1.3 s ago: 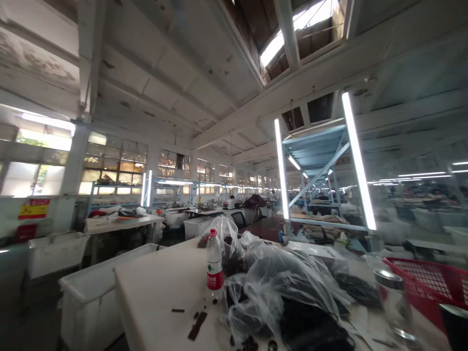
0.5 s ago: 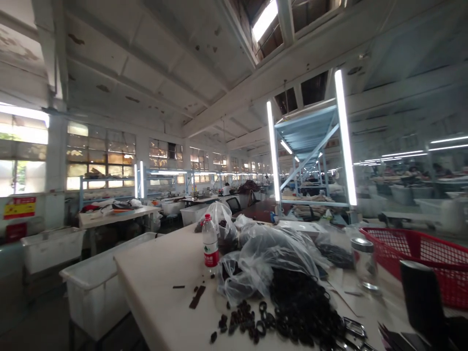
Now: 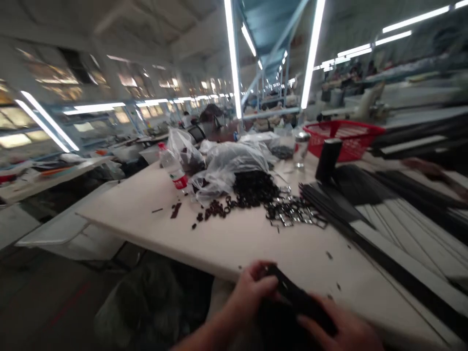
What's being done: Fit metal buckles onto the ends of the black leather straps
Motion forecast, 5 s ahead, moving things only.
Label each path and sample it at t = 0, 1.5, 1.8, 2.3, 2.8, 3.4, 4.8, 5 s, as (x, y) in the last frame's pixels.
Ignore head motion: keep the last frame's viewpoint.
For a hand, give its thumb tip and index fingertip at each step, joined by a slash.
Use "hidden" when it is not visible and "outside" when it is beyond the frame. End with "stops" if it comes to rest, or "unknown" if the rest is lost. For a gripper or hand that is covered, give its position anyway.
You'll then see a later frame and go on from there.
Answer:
black leather strap: (296, 297) (338, 276) (337, 276) (335, 275) (334, 275) (341, 275) (313, 270) (311, 270)
metal buckle: hidden (277, 221) (273, 220) (272, 222) (272, 224) (283, 225) (321, 284) (320, 285)
left hand: (281, 280)/(275, 266) (270, 214)/(269, 214) (267, 213)/(268, 215) (268, 225)/(271, 226) (266, 229)/(267, 233) (278, 218)/(278, 220) (313, 277)/(306, 273) (314, 280)/(294, 242)
right hand: (305, 307)/(301, 293) (333, 276)/(335, 278) (332, 276)/(334, 276) (332, 278)/(333, 276) (332, 277)/(333, 275) (336, 279)/(336, 284) (317, 288)/(316, 302) (315, 288)/(315, 305)

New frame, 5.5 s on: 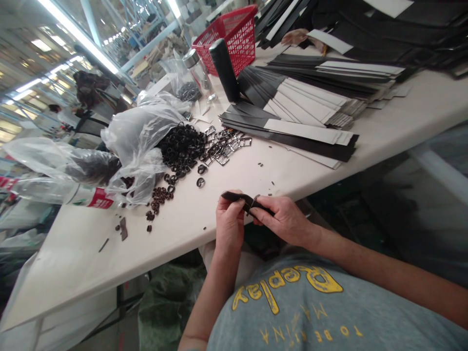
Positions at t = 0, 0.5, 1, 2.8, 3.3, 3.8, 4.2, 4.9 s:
black leather strap: (246, 201) (245, 200) (247, 204) (320, 103) (241, 163) (239, 155) (239, 154) (238, 160)
metal buckle: (254, 202) (256, 197) (254, 204) hidden (255, 198) (256, 184) (262, 186) (259, 191)
black keeper loop: (200, 182) (200, 182) (200, 182) (200, 182) (200, 182) (200, 182) (200, 182) (224, 183)
left hand: (244, 199)/(237, 195) (242, 198)/(238, 194) (246, 201)/(240, 198) (274, 237)/(279, 242) (259, 206)/(260, 201) (265, 195)/(269, 193) (205, 188)/(205, 188) (228, 181)/(226, 177)

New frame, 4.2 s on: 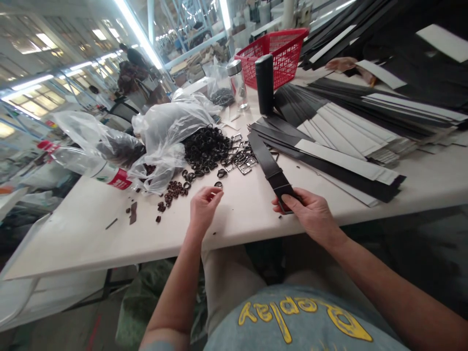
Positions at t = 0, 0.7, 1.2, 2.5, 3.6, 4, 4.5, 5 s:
black leather strap: (271, 169) (267, 174) (269, 171) (263, 176) (267, 179) (260, 188) (250, 187) (254, 186)
black keeper loop: (219, 185) (245, 192) (257, 198) (267, 199) hidden hidden hidden hidden
left hand: (224, 193)/(224, 192) (252, 193)/(249, 187) (262, 194)/(261, 181) (278, 202)/(276, 192) (258, 187)/(257, 192) (259, 183)/(266, 181) (269, 195)/(275, 190) (276, 197)/(280, 189)
right hand: (280, 195)/(277, 198) (275, 200)/(273, 204) (275, 200)/(275, 203) (273, 205)/(276, 211) (283, 204)/(280, 208) (278, 201)/(276, 207) (276, 203)/(270, 203) (279, 203)/(274, 205)

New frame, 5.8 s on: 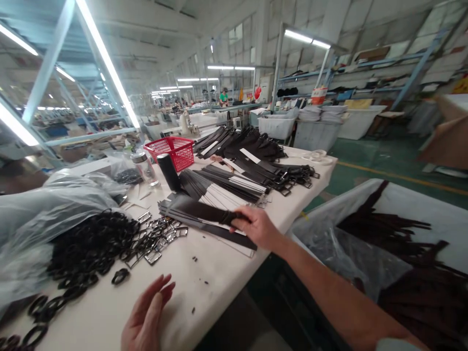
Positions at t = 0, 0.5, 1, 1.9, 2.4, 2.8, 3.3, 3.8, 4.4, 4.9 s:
black leather strap: (208, 213) (229, 186) (229, 186) hidden hidden hidden hidden hidden hidden hidden
black leather strap: (208, 228) (208, 228) (200, 223) (185, 277) (187, 318) (188, 317) (187, 315) (189, 288) stops
left hand: (163, 292)/(165, 280) (176, 291)/(178, 282) (174, 292)/(180, 282) (171, 252)/(179, 250) (176, 308)/(184, 292) (176, 315)/(173, 292) (188, 318)/(195, 308) (168, 323)/(171, 332) (116, 279)/(114, 285) (114, 280)/(113, 285)
right hand: (231, 222)/(229, 221) (241, 197)/(239, 191) (211, 221)/(216, 214) (246, 271)/(242, 280) (195, 328)/(194, 294) (191, 318)/(188, 306) (196, 307)/(198, 313) (200, 280)/(202, 281) stops

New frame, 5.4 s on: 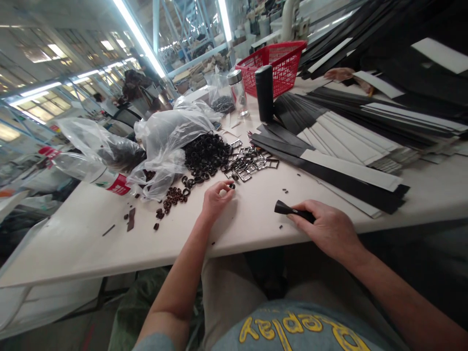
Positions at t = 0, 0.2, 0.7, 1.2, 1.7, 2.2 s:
black leather strap: (294, 212) (297, 212) (287, 224) (296, 230) (283, 233) (280, 237)
black keeper loop: (232, 185) (232, 182) (268, 217) (284, 228) (264, 226) (271, 231)
left hand: (232, 191)/(230, 194) (234, 191)/(232, 194) (270, 219)/(263, 221) (283, 232)/(276, 217) (263, 222)/(257, 220) (271, 233)/(266, 222)
right hand: (291, 214)/(293, 213) (294, 213)/(295, 213) (286, 226)/(287, 229) (286, 231)/(288, 232) (283, 243)/(277, 228) (286, 243)/(281, 238)

